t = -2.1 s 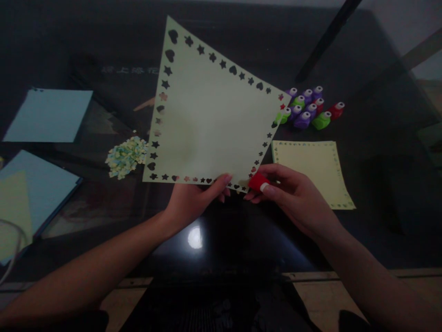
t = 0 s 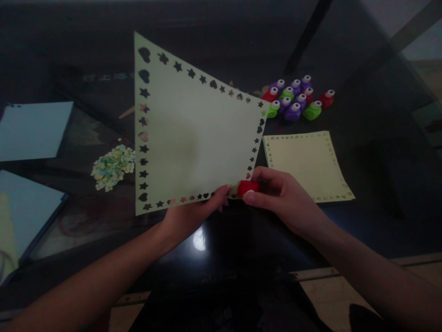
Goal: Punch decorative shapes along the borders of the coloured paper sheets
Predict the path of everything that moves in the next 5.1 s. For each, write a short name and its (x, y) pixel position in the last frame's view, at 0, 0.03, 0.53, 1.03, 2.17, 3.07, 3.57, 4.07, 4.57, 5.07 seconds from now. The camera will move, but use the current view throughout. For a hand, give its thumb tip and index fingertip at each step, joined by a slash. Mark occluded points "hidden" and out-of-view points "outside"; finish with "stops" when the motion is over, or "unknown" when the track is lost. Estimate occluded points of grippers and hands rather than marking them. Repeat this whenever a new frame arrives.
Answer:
light green punched paper sheet: (195, 135) (195, 135) (193, 131) (195, 130) (194, 133) (202, 129) (196, 131) (182, 154) (179, 135) (183, 137)
red craft punch: (247, 189) (247, 189) (247, 189) (246, 190) (245, 188) (245, 191) (246, 190) (250, 187) (257, 181) (269, 182)
right hand: (240, 199)/(246, 191) (240, 199)/(246, 190) (241, 203)/(245, 189) (242, 202)/(244, 190) (241, 205)/(242, 188) (241, 207)/(240, 186) (243, 210)/(242, 182) (246, 207)/(244, 179) (249, 198)/(248, 170) (262, 176)/(257, 181)

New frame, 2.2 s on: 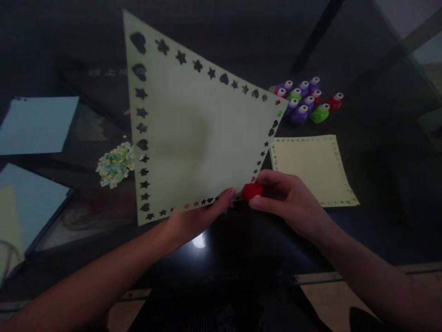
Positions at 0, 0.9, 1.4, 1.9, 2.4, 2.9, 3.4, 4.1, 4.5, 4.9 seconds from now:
light green punched paper sheet: (200, 134) (209, 130) (203, 131) (188, 154) (186, 135) (190, 137) (195, 142) (187, 146) (192, 135) (196, 140)
red craft punch: (252, 192) (252, 194) (254, 193) (257, 190) (264, 185) (276, 186) (273, 179) (311, 118) (292, 121) (292, 124)
left hand: (231, 192)/(226, 211) (230, 186)/(224, 211) (230, 192)/(223, 208) (232, 190)/(223, 207) (226, 185)/(223, 205) (227, 183)/(226, 205) (228, 187)/(225, 208) (222, 175)/(219, 197) (224, 176)/(222, 198) (228, 184)/(225, 206)
right hand: (246, 207)/(247, 190) (246, 209)/(245, 189) (249, 212)/(247, 185) (251, 209)/(250, 181) (255, 201)/(254, 173) (268, 180)/(263, 184) (256, 194)/(254, 173) (300, 124)/(303, 115) (286, 128)/(286, 119) (251, 184)/(255, 182)

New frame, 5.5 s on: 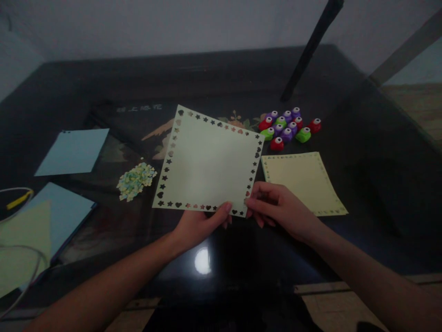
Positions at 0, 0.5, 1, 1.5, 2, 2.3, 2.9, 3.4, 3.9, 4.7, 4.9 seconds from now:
light green punched paper sheet: (210, 164) (212, 164) (217, 171) (228, 176) (235, 171) (238, 174) (236, 174) (255, 167) (256, 170) (234, 172) (236, 177)
left hand: (231, 205)/(229, 222) (231, 205)/(227, 221) (239, 219)/(224, 243) (229, 206)/(228, 212) (229, 210)/(228, 213) (229, 210)/(228, 216) (229, 205)/(229, 210) (230, 198)/(230, 200) (231, 197)/(232, 196) (211, 172)/(211, 160) (212, 174)/(212, 159)
right hand: (243, 203)/(249, 207) (242, 206)/(249, 209) (243, 200)/(251, 205) (236, 206)/(243, 211) (233, 209)/(240, 214) (233, 210)/(241, 213) (237, 203)/(244, 209) (264, 181)/(266, 186) (260, 186)/(263, 188) (250, 205)/(246, 194) (264, 180)/(258, 174)

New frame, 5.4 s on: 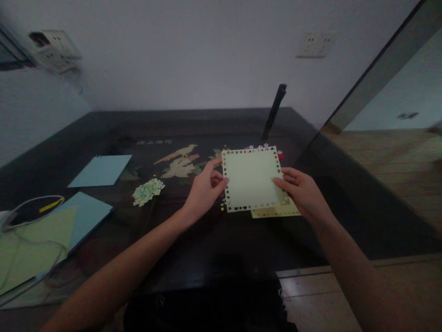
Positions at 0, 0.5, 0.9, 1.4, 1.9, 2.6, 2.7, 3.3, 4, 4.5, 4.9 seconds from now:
light green punched paper sheet: (253, 178) (273, 195) (271, 194) (271, 195) (272, 199) (276, 204) stops
left hand: (227, 181)/(226, 163) (250, 192)/(251, 180) (248, 191)/(247, 180) (248, 192)/(249, 184) (246, 205)/(243, 210) (221, 242)/(215, 250) (221, 241)/(215, 249) stops
right hand: (273, 179)/(272, 173) (288, 192)/(288, 181) (287, 191)/(286, 182) (287, 192)/(285, 181) (290, 187)/(285, 194) (227, 236)/(231, 241) (227, 235)/(232, 241) (228, 233)/(234, 241) (226, 234)/(233, 238) stops

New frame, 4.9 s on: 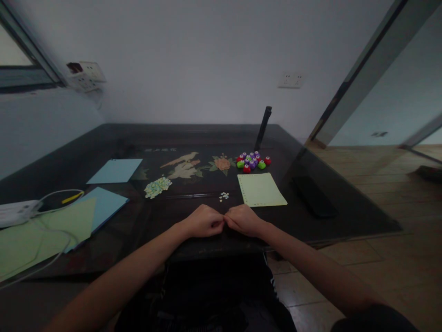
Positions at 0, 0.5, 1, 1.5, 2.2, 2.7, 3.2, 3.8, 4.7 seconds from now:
light green punched paper sheet: (261, 189) (261, 189) (261, 189) (261, 189) (261, 191) (260, 173) (234, 180) (230, 211) (228, 209)
stack of yellow-green punched sheets: hidden hidden hidden hidden (262, 194) (260, 177) (234, 179) (231, 209) (227, 207)
left hand: (220, 224)/(215, 230) (220, 225)/(217, 230) (232, 227)/(229, 228) (264, 219)/(264, 205) (261, 219)/(264, 209) (238, 176)/(229, 162) (212, 179)/(214, 175) (213, 213)/(209, 204) (212, 216)/(207, 203)
right hand: (223, 219)/(229, 225) (225, 219)/(230, 225) (237, 200)/(243, 210) (252, 172)/(253, 167) (253, 175)/(252, 172) (271, 157)/(270, 157) (249, 179)/(249, 171) (244, 212)/(246, 199) (246, 215)/(244, 209)

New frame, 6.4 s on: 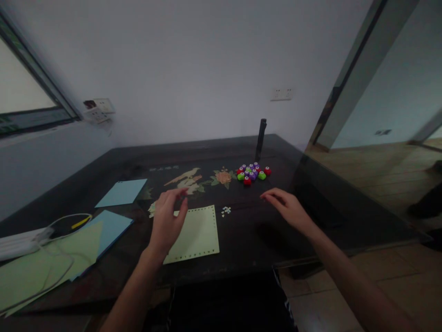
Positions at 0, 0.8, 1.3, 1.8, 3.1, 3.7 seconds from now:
bunch of colourful craft punches: (253, 172) (253, 169) (236, 175) (219, 181) (211, 181) (207, 185)
left hand: (186, 200)/(188, 192) (254, 173)/(252, 167) unknown
right hand: (265, 195)/(261, 198) (252, 169)/(252, 164) unknown

